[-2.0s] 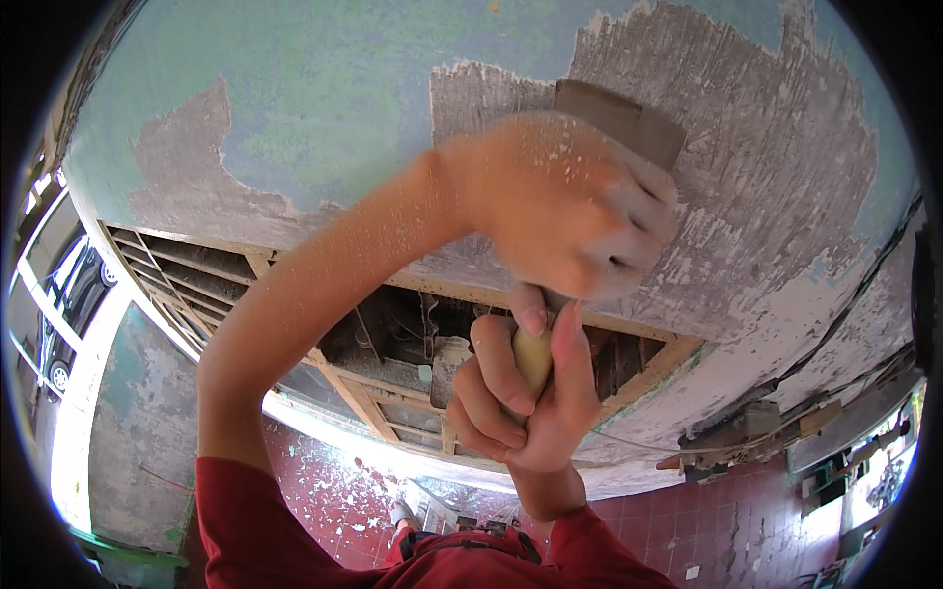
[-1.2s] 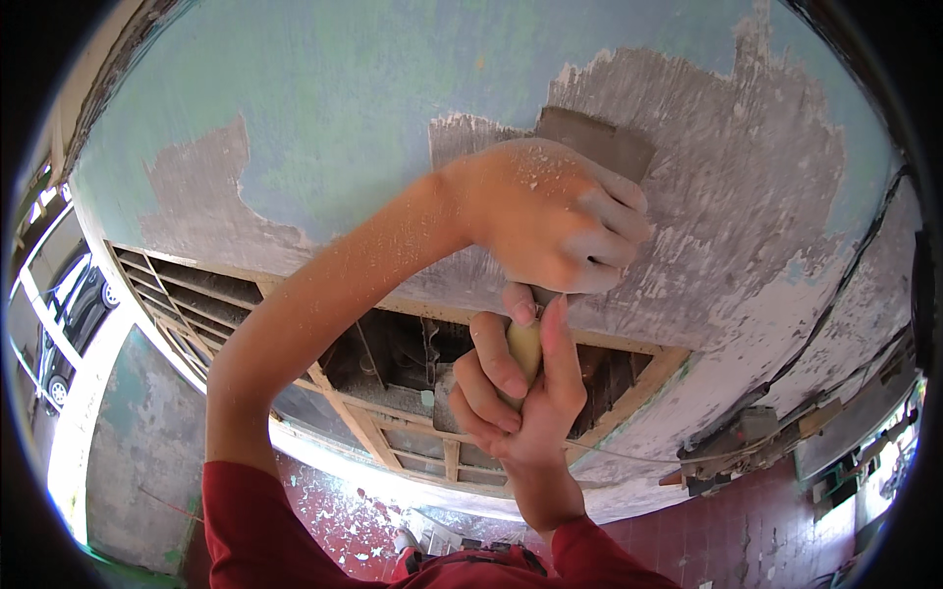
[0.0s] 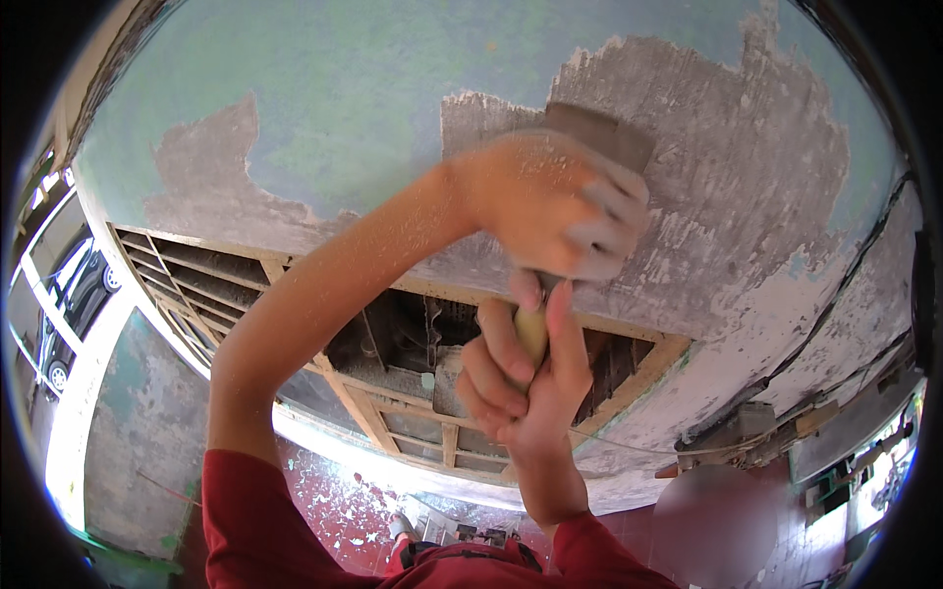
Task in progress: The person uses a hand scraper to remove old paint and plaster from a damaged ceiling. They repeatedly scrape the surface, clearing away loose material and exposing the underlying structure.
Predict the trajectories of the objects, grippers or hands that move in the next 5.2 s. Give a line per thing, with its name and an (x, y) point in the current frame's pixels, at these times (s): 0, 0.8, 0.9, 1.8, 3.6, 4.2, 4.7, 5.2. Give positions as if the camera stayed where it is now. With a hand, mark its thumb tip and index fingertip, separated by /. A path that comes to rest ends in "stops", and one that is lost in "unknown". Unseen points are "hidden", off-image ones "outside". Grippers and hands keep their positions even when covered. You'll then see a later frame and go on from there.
metal hand scraper with yellow handle: (558, 262) (570, 238) (570, 240) (560, 270) (558, 273) (576, 231) (555, 268) (566, 239)
left hand: (567, 279)/(577, 242) (576, 263)/(595, 216) (575, 265)/(593, 217) (567, 273)/(572, 250) (556, 293)/(578, 237) (571, 275)/(591, 218) (569, 277)/(583, 239) (547, 301)/(584, 216)
right hand: (578, 274)/(531, 289) (593, 250)/(540, 264) (591, 252)/(542, 266) (575, 288)/(528, 309) (579, 276)/(530, 290) (591, 253)/(541, 264) (577, 277)/(529, 290) (587, 253)/(534, 272)

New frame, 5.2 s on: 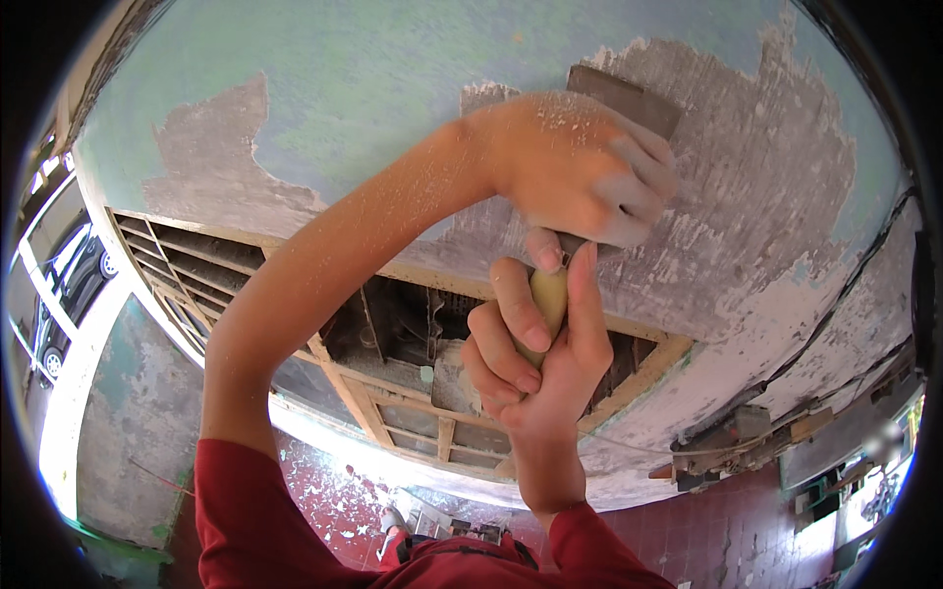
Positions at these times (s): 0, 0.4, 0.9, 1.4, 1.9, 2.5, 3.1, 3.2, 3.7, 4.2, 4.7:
metal hand scraper with yellow handle: (576, 233) (568, 241) (495, 367) (480, 488) (421, 480) (441, 470) (416, 439) (408, 427) (455, 343) (441, 341) (411, 324)
left hand: (555, 294)/(594, 211) (567, 275)/(595, 215) (504, 370)/(519, 361) (363, 496)/(336, 478) (370, 480)/(394, 470) (380, 444)/(411, 435) (396, 419)/(410, 415) (386, 408)/(402, 399) (427, 287)/(458, 292) (411, 280)/(448, 302) (397, 256)/(411, 284)
right hand: (598, 248)/(546, 264) (599, 251)/(543, 269) (509, 397)/(481, 418) (473, 510)/(481, 507) (426, 513)/(430, 505) (436, 503)/(437, 505) (435, 477)/(420, 488) (431, 460)/(416, 484) (463, 375)/(434, 399) (446, 380)/(414, 399) (415, 369)/(384, 381)

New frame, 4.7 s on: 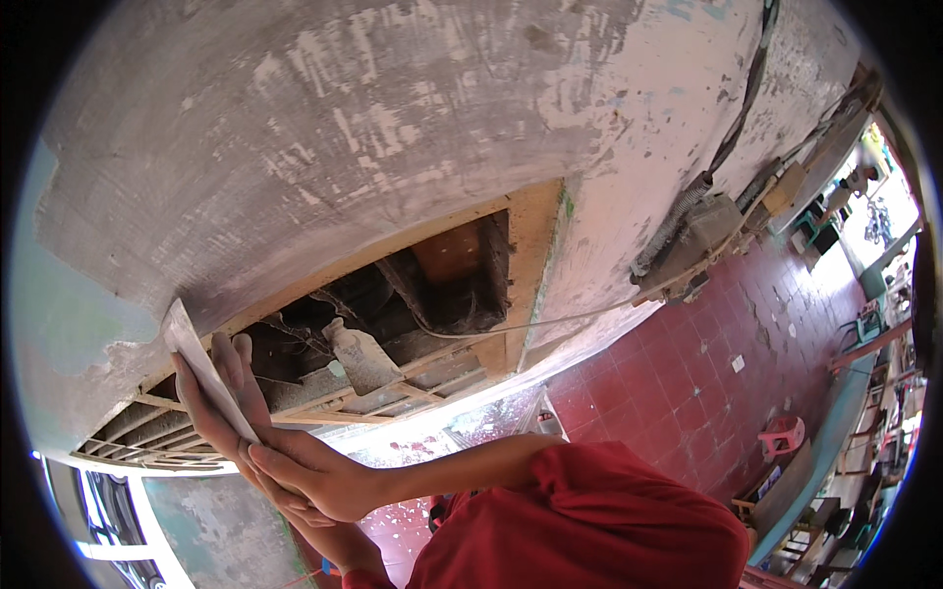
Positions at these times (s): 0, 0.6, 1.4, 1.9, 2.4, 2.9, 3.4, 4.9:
metal hand scraper with yellow handle: (225, 401) (225, 400) (224, 400) (268, 376) (264, 381) (254, 377) (262, 382) (233, 370)
left hand: (172, 350)/(200, 363) (170, 349)/(197, 372) (158, 359)/(175, 340) (206, 336)/(252, 330) (197, 324)/(250, 328) (186, 319)/(241, 320) (190, 315)/(245, 321) (152, 285)/(212, 304)
right hand: (254, 445)/(248, 467) (253, 440)/(257, 469) (249, 426)/(254, 458) (294, 407)/(292, 444) (293, 410)/(288, 446) (286, 404)/(282, 442) (292, 407)/(286, 445) (262, 389)/(247, 436)

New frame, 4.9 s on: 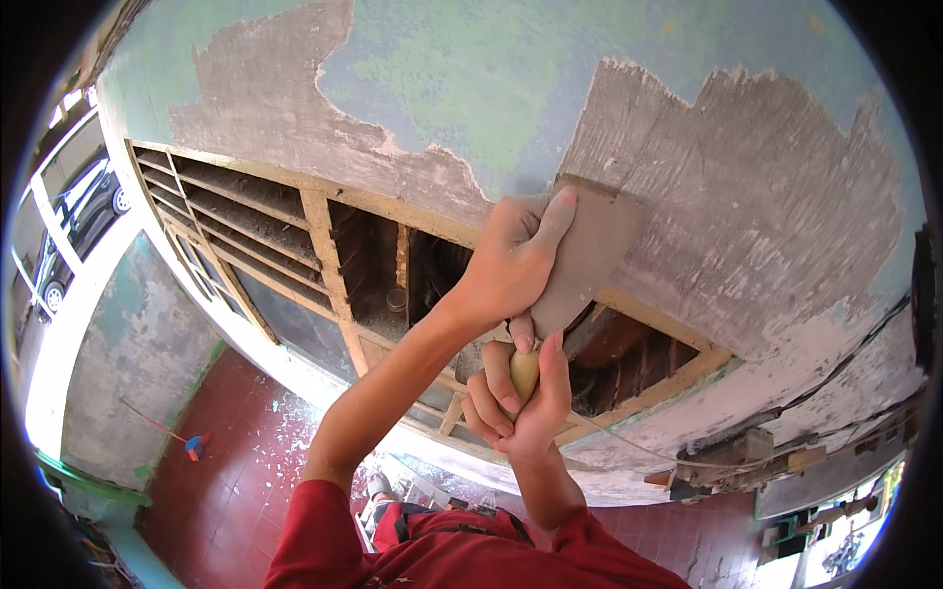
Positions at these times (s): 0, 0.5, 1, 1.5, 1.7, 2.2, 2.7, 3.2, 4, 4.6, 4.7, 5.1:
metal hand scraper with yellow handle: (564, 294) (568, 264) (572, 266) (571, 265) (577, 245) (576, 265) (584, 212) (581, 221) (499, 478) (444, 457) (458, 473) (485, 490)
left hand: (569, 188)/(567, 242) (575, 157)/(579, 221) (578, 154)/(583, 220) (580, 144)/(582, 213) (585, 130)/(581, 204) (588, 132)/(574, 208) (594, 91)/(586, 166) (591, 88)/(585, 151) (377, 459)/(360, 438) (414, 448)/(413, 443) (436, 469)/(432, 462) (476, 514)/(463, 506)
right hand: (566, 323)/(522, 339) (573, 303)/(524, 319) (578, 304)/(528, 322) (582, 295)/(527, 314) (584, 284)/(528, 300) (588, 288)/(529, 303) (598, 250)/(532, 258) (599, 246)/(528, 265) (505, 500)/(516, 495) (452, 485)/(465, 480) (461, 496)/(475, 494) (477, 506)/(491, 511)

